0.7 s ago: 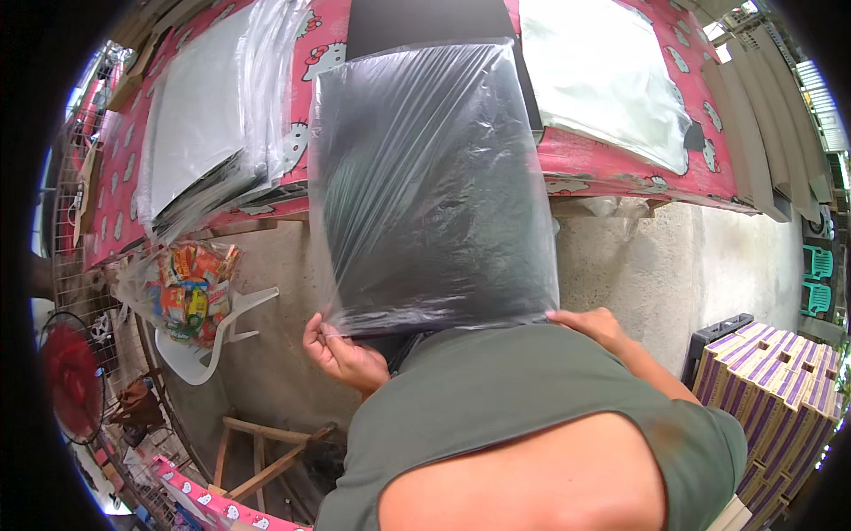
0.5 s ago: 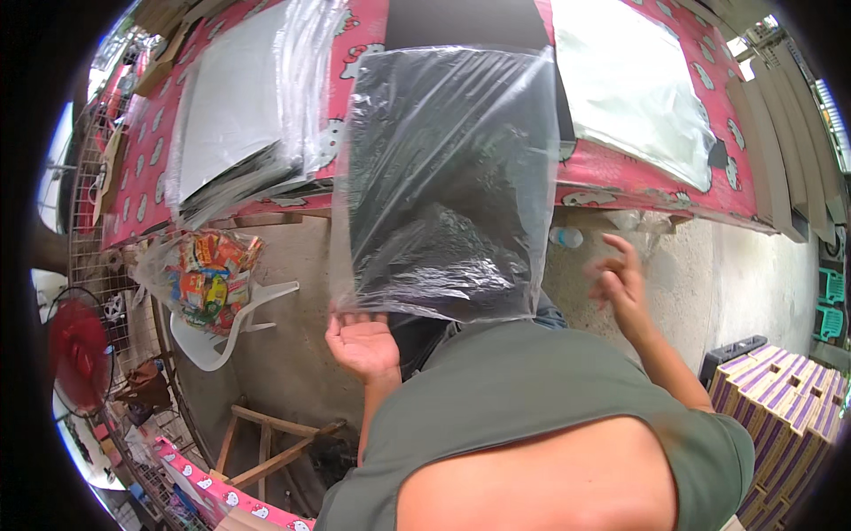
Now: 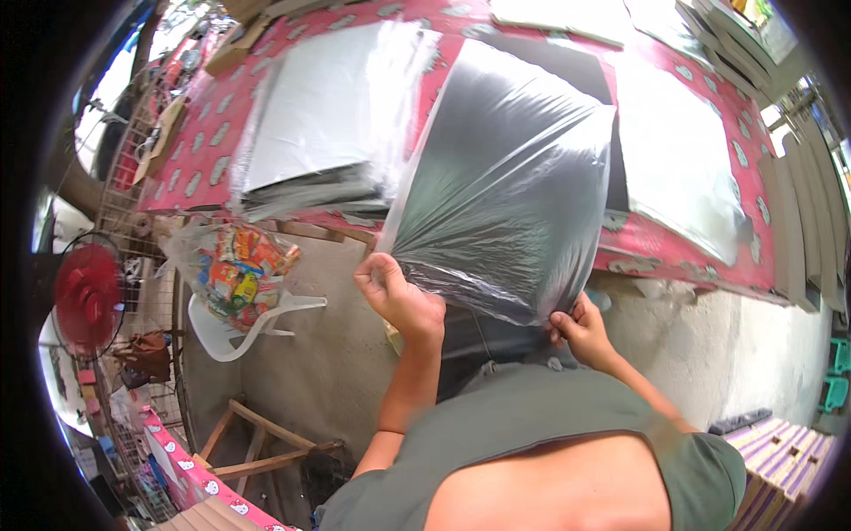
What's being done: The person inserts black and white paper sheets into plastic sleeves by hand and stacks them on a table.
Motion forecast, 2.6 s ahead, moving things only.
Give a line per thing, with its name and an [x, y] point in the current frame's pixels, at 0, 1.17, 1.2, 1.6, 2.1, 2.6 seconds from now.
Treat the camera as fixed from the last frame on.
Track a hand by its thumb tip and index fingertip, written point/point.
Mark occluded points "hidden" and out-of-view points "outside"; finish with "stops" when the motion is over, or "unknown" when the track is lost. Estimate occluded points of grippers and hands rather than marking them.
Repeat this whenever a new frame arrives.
black sheet in clear plastic sleeve: [503, 186] [340, 98] stops
empty clear plastic sleeve: hidden [693, 170] [691, 173] [590, 194] [553, 218] [525, 231]
left hand: [374, 255]/[373, 256] [612, 193]/[604, 128] [626, 196]/[620, 141] [531, 152]/[517, 152] [509, 139]/[507, 134] [471, 167]/[475, 160]
right hand: [552, 311]/[552, 292] [694, 190]/[694, 175] [673, 189]/[670, 173] [649, 121]/[643, 111] [685, 146]/[700, 137] [551, 191]/[552, 192]

